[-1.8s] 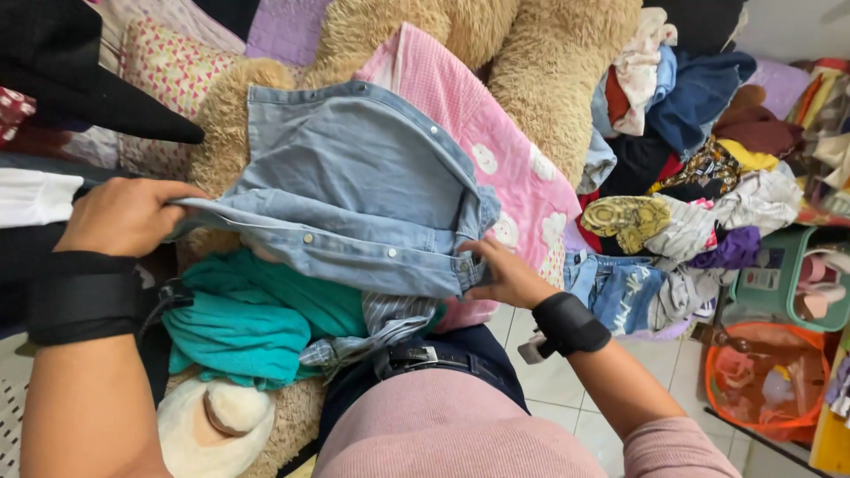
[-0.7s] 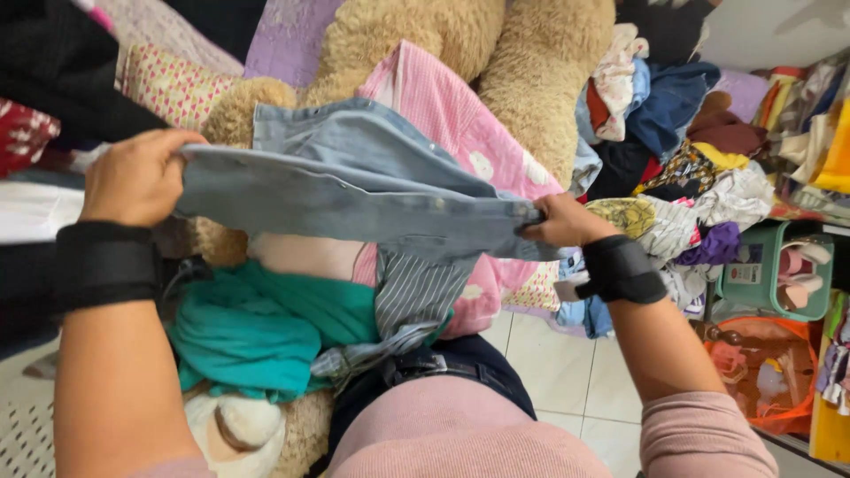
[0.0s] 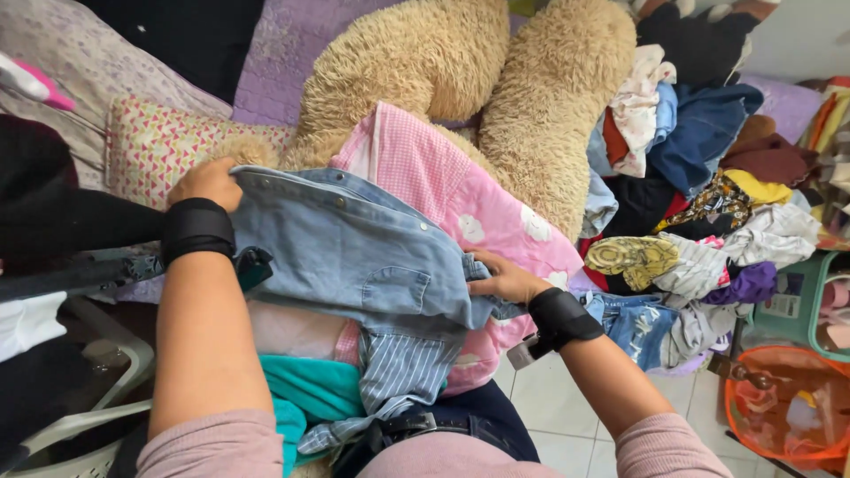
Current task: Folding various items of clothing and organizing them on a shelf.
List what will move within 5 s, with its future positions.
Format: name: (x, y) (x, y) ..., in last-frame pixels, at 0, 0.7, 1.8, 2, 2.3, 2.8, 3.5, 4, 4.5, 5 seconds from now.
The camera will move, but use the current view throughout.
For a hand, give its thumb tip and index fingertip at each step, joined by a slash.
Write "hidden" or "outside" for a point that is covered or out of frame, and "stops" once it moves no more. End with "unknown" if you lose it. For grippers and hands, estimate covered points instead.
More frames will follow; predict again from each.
light blue denim shirt with striped sleeves: (361, 259) (361, 263) (392, 268) (421, 274) (414, 269) (390, 313) (373, 287) (375, 272) (355, 286) (377, 276)
left hand: (227, 181)/(232, 170) (224, 184)/(232, 173) (335, 380)/(327, 369) (394, 462)/(379, 433) outside/(364, 472) outside (201, 248)/(203, 223) outside/(335, 448) outside/(238, 473) (180, 245)/(173, 231)
right hand: (467, 290)/(457, 259) (496, 292)/(482, 264) (483, 405)/(443, 386) (492, 388)/(456, 377) (490, 364)/(452, 372) (462, 344)/(448, 339) (456, 344)/(454, 320) (447, 387)/(418, 386) (434, 374)/(422, 367) (448, 351)/(443, 336)

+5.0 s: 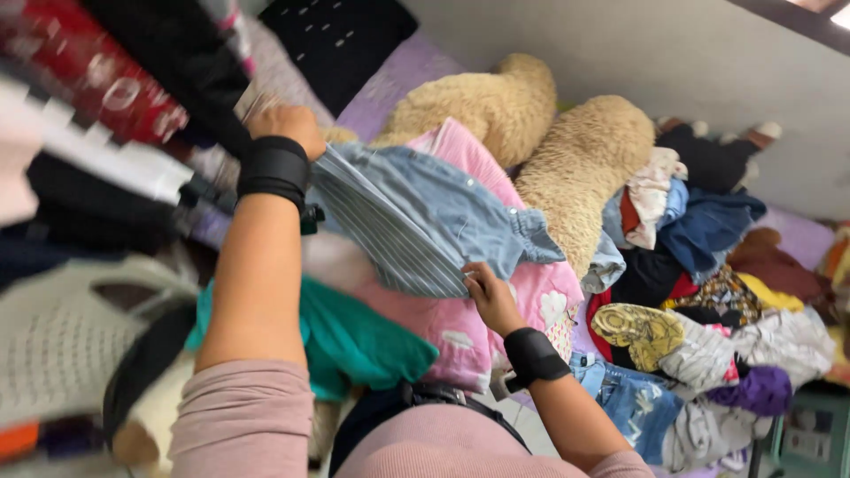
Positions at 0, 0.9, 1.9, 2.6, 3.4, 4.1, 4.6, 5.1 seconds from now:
light blue denim shirt with striped sleeves: (422, 219) (410, 215) (402, 234) (425, 265) (405, 265) (408, 260) (498, 272) outside
left hand: (308, 137)/(304, 131) (446, 288)/(457, 248) (445, 300)/(449, 281) (368, 297)/(351, 277) (400, 291)/(373, 264) (394, 285)/(376, 260) (435, 280)/(416, 306) (688, 423)/(667, 456)
right hand: (465, 282)/(464, 270) (507, 237)/(515, 240) (489, 230)/(447, 218) (470, 234)/(450, 207) (446, 233)/(461, 204) (457, 263)/(456, 256) (549, 308)/(554, 284) outside

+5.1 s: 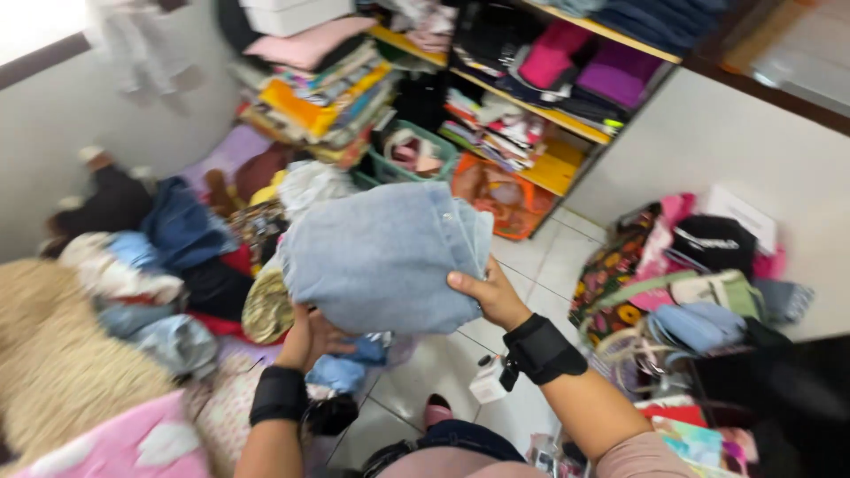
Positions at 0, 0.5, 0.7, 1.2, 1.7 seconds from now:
light blue denim shirt with striped sleeves: (382, 259) (550, 187) (562, 160) (498, 170) (295, 265)
left hand: (293, 304)/(342, 305) (500, 190)/(483, 173) (519, 157)/(499, 123) (472, 162)/(445, 122) (283, 294)/(221, 295)
right hand: (453, 279)/(447, 249) (591, 251)/(595, 215) (646, 213)/(636, 190) (536, 187)/(539, 162) (359, 236)/(341, 236)

